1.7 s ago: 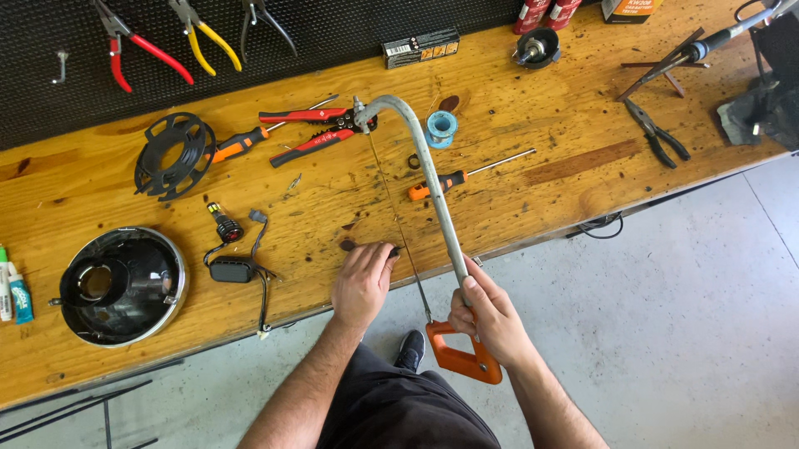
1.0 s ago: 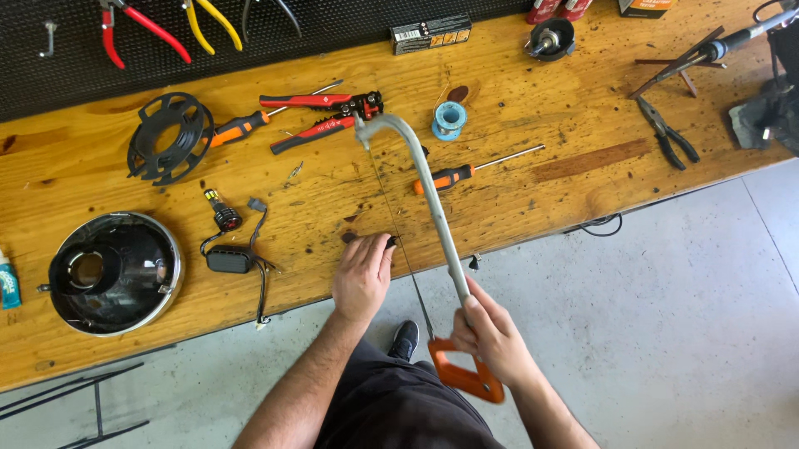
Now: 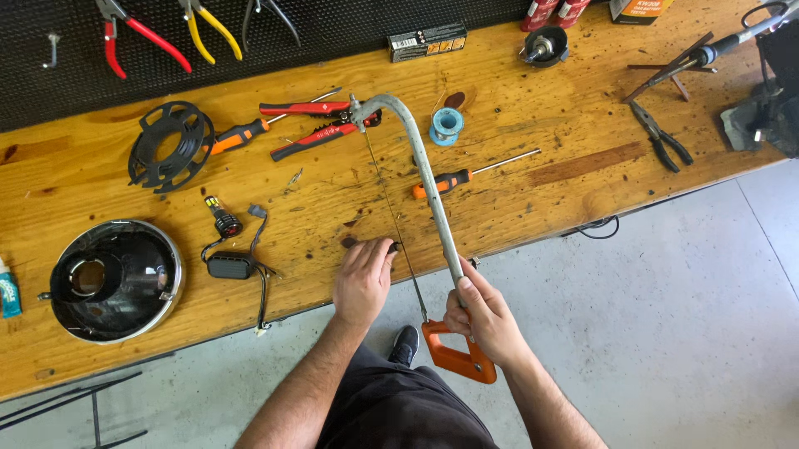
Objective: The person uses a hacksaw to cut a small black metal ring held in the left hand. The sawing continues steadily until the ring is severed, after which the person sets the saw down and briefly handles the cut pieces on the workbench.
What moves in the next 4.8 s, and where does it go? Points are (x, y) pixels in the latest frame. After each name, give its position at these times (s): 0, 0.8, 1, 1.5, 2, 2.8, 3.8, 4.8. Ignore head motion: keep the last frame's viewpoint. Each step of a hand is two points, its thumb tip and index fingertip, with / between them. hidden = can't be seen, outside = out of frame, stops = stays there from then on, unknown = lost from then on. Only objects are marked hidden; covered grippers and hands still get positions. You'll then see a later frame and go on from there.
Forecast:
hacksaw with orange handle: (444, 229) (446, 224) (448, 222) (442, 211) (447, 233) (498, 322) (461, 275) (444, 226)
right hand: (467, 285)/(453, 250) (468, 277)/(453, 244) (468, 277)/(455, 244) (461, 263)/(450, 231) (466, 289)/(448, 267) (525, 372)/(504, 342) (484, 326)/(459, 308) (464, 279)/(451, 246)

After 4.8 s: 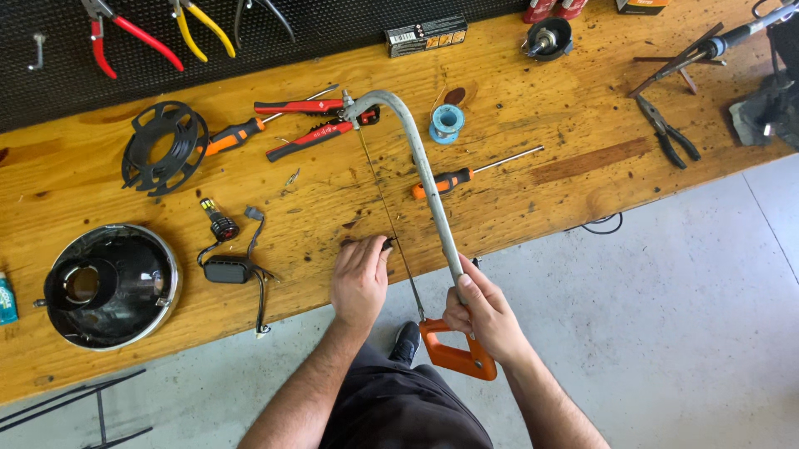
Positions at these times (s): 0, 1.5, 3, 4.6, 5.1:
hacksaw with orange handle: (444, 227) (443, 227) (611, 304) hidden hidden
small black metal ring: (387, 243) (386, 244) (368, 309) (429, 317) (573, 386)
left hand: (391, 246)/(385, 237) (390, 246)/(385, 235) (370, 312)/(375, 305) (438, 327)/(430, 308) (570, 393)/(585, 375)
right hand: (465, 281)/(451, 247) (464, 282)/(447, 248) (600, 406)/(578, 357) unknown

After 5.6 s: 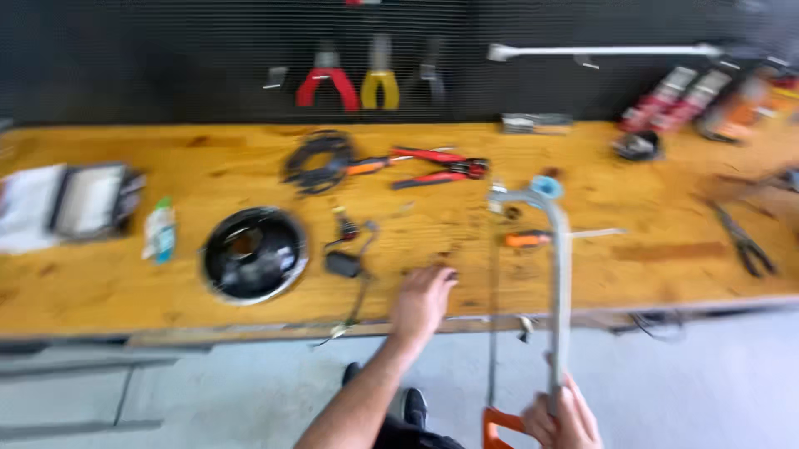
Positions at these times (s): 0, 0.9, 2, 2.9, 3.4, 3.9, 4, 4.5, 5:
hacksaw with orange handle: (561, 318) (457, 259) (465, 294) (463, 260) (469, 267) (490, 321) (492, 327) (470, 271) (464, 270)
small black metal ring: (451, 276) (411, 272) (408, 269) stops
left hand: (455, 281)/(452, 272) (413, 278)/(410, 266) (410, 274)/(405, 263) stops
right hand: (559, 389)/(546, 355) (469, 304)/(462, 275) (484, 332)/(471, 304) (481, 299)/(466, 272) (484, 302)/(462, 281) (509, 358)/(485, 334) (514, 368)/(492, 342) (488, 314)/(469, 292) (481, 309)/(458, 288)

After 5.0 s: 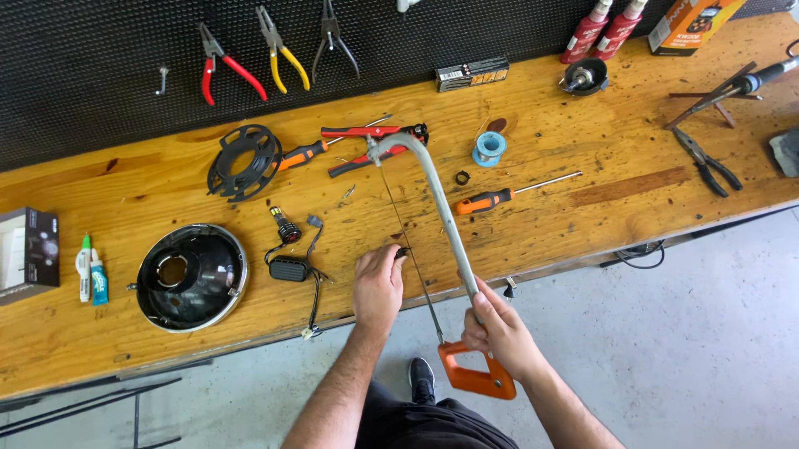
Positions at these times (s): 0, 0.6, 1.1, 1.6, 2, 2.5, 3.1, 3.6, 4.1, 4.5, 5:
hacksaw with orange handle: (461, 256) (492, 317) (490, 315) (461, 237) (453, 227) (448, 220) (455, 250) (475, 304) (480, 319) (470, 268) (450, 239)
right hand: (477, 297)/(455, 274) (513, 359)/(490, 333) (514, 356)/(490, 331) (480, 280)/(465, 250) (470, 265)/(457, 240) (467, 257)/(453, 234) (470, 290)/(449, 268) (494, 345)/(471, 318) (504, 365)/(487, 334) (487, 315)/(466, 287) (468, 280)/(455, 252)

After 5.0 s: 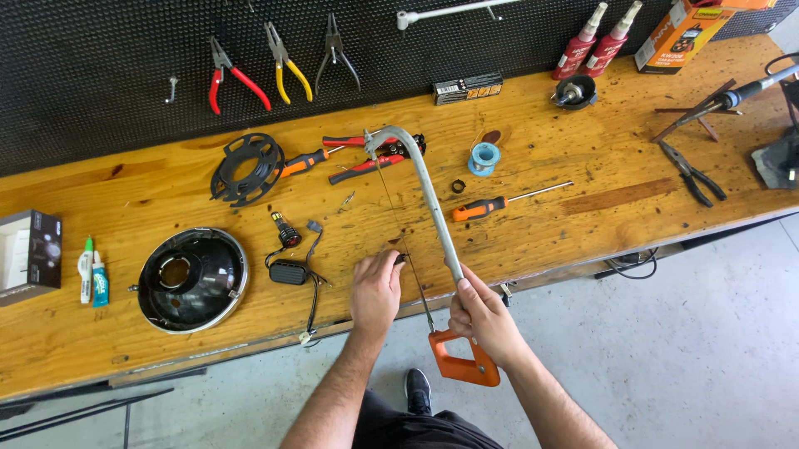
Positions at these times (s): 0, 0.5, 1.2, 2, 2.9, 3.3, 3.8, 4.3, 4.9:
hacksaw with orange handle: (447, 244) (467, 284) (473, 290) (457, 255) (477, 316) (452, 255) (454, 252) (471, 293) (479, 315)
right hand: (464, 283)/(452, 257) (484, 320)/(460, 300) (492, 342)/(477, 309) (471, 291)/(450, 271) (501, 365)/(484, 346) (469, 298)/(450, 274) (466, 286)/(444, 266) (486, 328)/(461, 308) (499, 356)/(477, 333)

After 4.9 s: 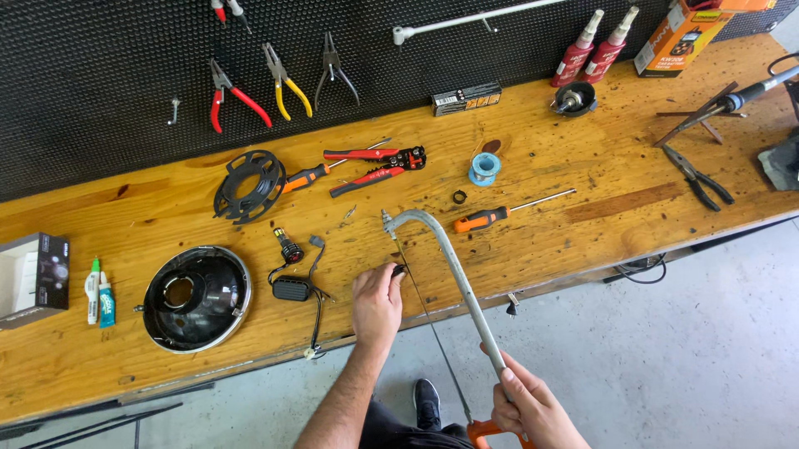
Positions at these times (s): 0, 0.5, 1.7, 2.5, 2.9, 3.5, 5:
hacksaw with orange handle: (483, 329) (470, 294) (453, 267) (464, 285) (475, 318) (451, 267) (487, 317)
right hand: (505, 372)/(483, 348) (486, 337)/(471, 307) (470, 306)/(450, 282) (478, 320)/(454, 304) (491, 360)/(471, 336) (466, 307)/(447, 283) (507, 353)/(481, 333)

